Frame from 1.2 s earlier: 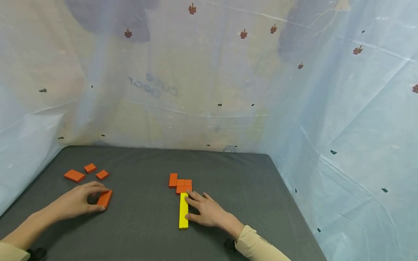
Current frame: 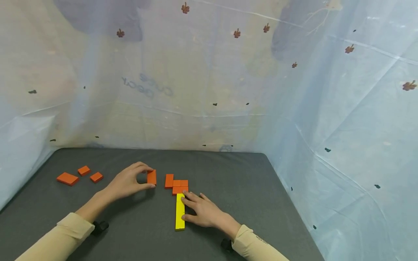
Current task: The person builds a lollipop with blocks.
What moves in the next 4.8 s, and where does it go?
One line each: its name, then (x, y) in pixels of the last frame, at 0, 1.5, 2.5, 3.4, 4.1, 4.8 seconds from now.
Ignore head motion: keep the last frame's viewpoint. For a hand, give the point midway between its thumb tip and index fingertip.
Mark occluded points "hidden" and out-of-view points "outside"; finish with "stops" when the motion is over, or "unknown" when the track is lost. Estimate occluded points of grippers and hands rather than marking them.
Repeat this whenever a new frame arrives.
orange rectangular block: (152, 178) (193, 177) stops
left hand: (150, 180) (192, 180) (190, 179) (177, 172) (120, 169) (94, 178)

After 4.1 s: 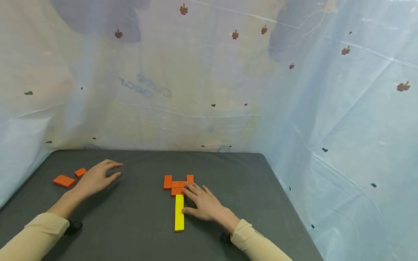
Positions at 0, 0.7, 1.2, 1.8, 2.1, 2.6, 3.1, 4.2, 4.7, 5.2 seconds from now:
small orange square block: (94, 179) (94, 179) (95, 179) (98, 179) (109, 175) (133, 170) (153, 168) (176, 176) stops
left hand: (118, 171) (91, 180) (90, 181) (94, 180) (106, 177) (130, 172) (150, 171) (173, 178) (174, 180) (177, 179)

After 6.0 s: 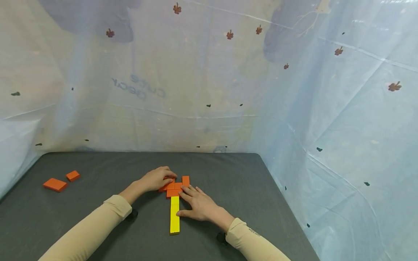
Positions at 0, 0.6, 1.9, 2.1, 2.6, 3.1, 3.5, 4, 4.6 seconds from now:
small orange square block: (73, 175) (73, 175) (73, 175) (73, 175) (73, 175) (75, 174) (86, 171) (111, 168) (139, 168)
left hand: (171, 181) (155, 168) (79, 169) (74, 171) (68, 176) (71, 175) (83, 173) (109, 170) (137, 169)

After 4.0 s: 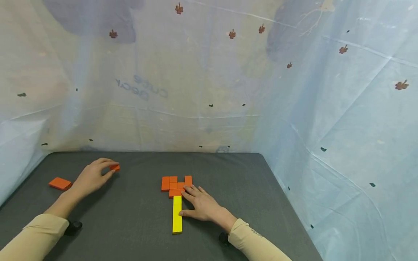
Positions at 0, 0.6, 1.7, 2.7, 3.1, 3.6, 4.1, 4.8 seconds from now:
small orange square block: (115, 167) (142, 167) (176, 172) (181, 179) stops
left hand: (112, 169) (140, 169) (174, 174) (180, 181) (180, 180) (165, 168) (141, 161) (101, 162)

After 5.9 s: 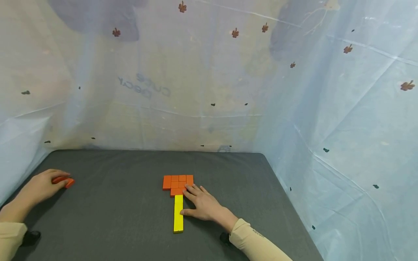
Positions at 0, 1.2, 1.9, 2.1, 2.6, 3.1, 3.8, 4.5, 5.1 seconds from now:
orange rectangular block: (63, 181) (65, 186) (87, 177) (98, 174) (124, 171) (145, 169) (168, 167) (178, 169) (179, 172)
left hand: (61, 179) (58, 187) (84, 178) (95, 176) (121, 173) (142, 171) (165, 168) (176, 171) (177, 173)

